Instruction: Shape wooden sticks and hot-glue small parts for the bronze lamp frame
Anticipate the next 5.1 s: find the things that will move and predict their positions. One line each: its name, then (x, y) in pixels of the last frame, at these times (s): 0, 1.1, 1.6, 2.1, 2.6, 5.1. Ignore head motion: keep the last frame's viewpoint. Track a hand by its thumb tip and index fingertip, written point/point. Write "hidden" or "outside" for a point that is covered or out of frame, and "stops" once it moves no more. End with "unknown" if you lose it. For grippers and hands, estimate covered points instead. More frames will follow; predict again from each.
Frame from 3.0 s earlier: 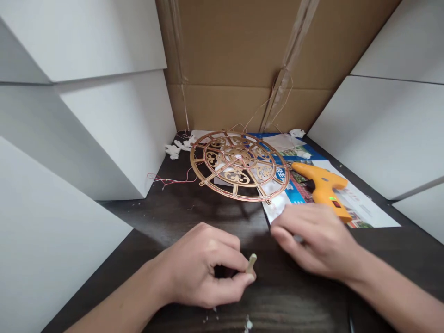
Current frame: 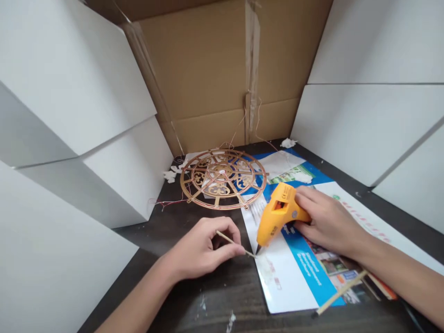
orange hot glue gun: (283, 208) (285, 203) (290, 198) (290, 196) (282, 201) (309, 203)
short wooden stick: (235, 244) (246, 242) (234, 230) (246, 249) (242, 246) (230, 242)
left hand: (243, 245)/(238, 247) (254, 245)/(248, 253) (245, 231)/(238, 235) (260, 253)/(252, 255) (253, 247)/(247, 251) (237, 246)/(236, 240)
right hand: (299, 210)/(298, 206) (312, 213)/(308, 206) (306, 214)/(308, 203) (307, 210)/(301, 194) (305, 213)/(295, 198) unknown

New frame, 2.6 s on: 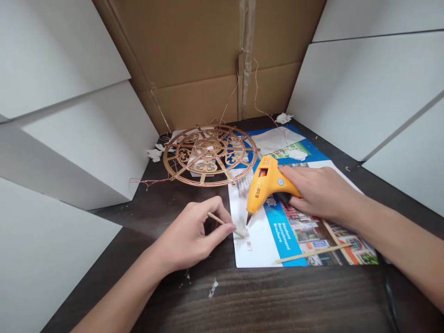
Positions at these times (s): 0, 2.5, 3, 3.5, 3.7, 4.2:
orange hot glue gun: (271, 181) (298, 182) stops
short wooden stick: (226, 225) (214, 221) (211, 221) (199, 220) (200, 224) hidden
long wooden stick: (314, 253) (314, 253) (284, 244) (249, 234) (230, 228) (235, 209)
left hand: (236, 226)/(231, 230) (221, 225)/(220, 219) (219, 228)/(221, 217) (212, 217)/(214, 211) (212, 209)/(216, 217) (200, 198)/(206, 226)

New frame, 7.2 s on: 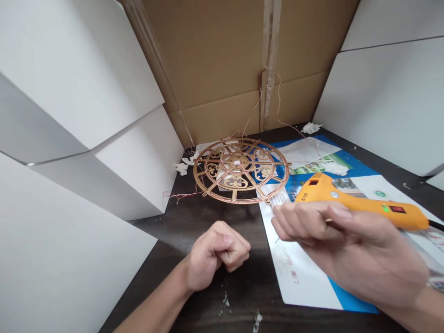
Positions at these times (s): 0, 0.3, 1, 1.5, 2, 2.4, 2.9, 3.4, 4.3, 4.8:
left hand: (239, 239)/(216, 257) (232, 241)/(208, 264) (228, 241)/(206, 272) (246, 254)/(219, 275) (270, 280)/(245, 296) (246, 252)/(232, 279) (266, 264)/(241, 275) (265, 276)/(239, 296) (288, 287)/(253, 294) (272, 270)/(246, 290)
right hand: (311, 202)/(327, 234) (315, 217)/(336, 247) (286, 226)/(308, 252) (278, 233)/(303, 261) (285, 223)/(310, 251) (283, 214)/(311, 242) (295, 193)/(316, 226) (271, 210)/(297, 241) (280, 199)/(305, 230) (271, 208)/(296, 232)

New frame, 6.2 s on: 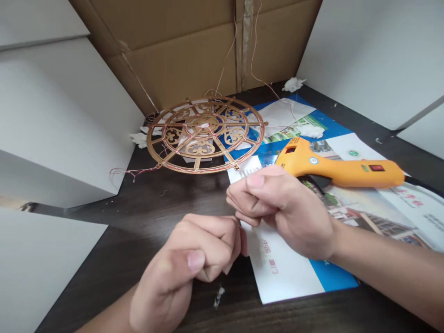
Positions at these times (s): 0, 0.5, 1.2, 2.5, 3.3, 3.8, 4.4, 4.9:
left hand: (222, 256)/(194, 277) (241, 282)/(208, 293) (235, 276)/(206, 297) (246, 272)/(212, 284) (247, 284)/(211, 298) (248, 284)/(214, 290) (243, 287)/(212, 296) (237, 274)/(205, 294)
right hand: (232, 183)/(270, 217) (235, 179)/(275, 209) (238, 186)/(276, 211) (242, 175)/(282, 207) (239, 178)/(280, 206) (247, 173)/(290, 206) (240, 183)/(283, 213) (234, 180)/(276, 211)

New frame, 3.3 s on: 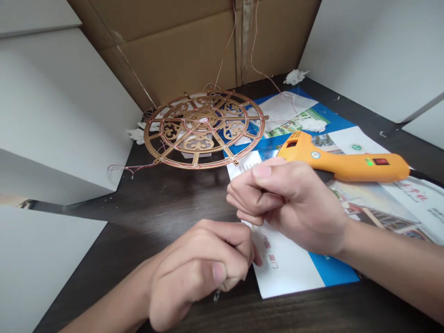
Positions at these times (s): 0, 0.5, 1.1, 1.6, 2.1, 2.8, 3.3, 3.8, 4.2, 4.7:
long wooden stick: hidden hidden hidden hidden hidden hidden hidden hidden (271, 200) (297, 181)
left hand: (244, 281)/(208, 294) (245, 281)/(211, 286) (240, 284)/(209, 292) (233, 271)/(201, 290) (238, 267)/(204, 282) (233, 283)/(201, 303) (226, 245)/(202, 292) (236, 240)/(234, 263) (231, 228)/(228, 240) (228, 233)/(211, 250)
right hand: (236, 172)/(280, 201) (244, 167)/(290, 201) (237, 177)/(282, 208) (231, 174)/(275, 206) (236, 174)/(280, 203) (238, 183)/(282, 207) (246, 171)/(285, 206) (257, 181)/(294, 207) (256, 185)/(275, 220) unknown

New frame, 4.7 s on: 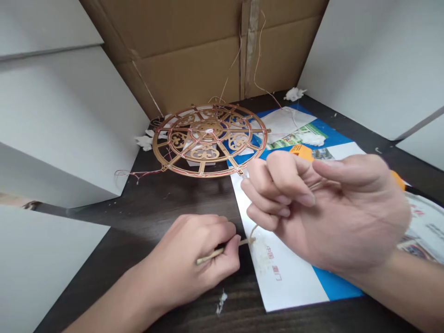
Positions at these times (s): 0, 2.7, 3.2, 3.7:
long wooden stick: (305, 191) hidden (265, 219) (277, 197)
left hand: (233, 241)/(216, 259) (236, 245)/(220, 261) (240, 243)/(233, 257) (239, 243)/(230, 256)

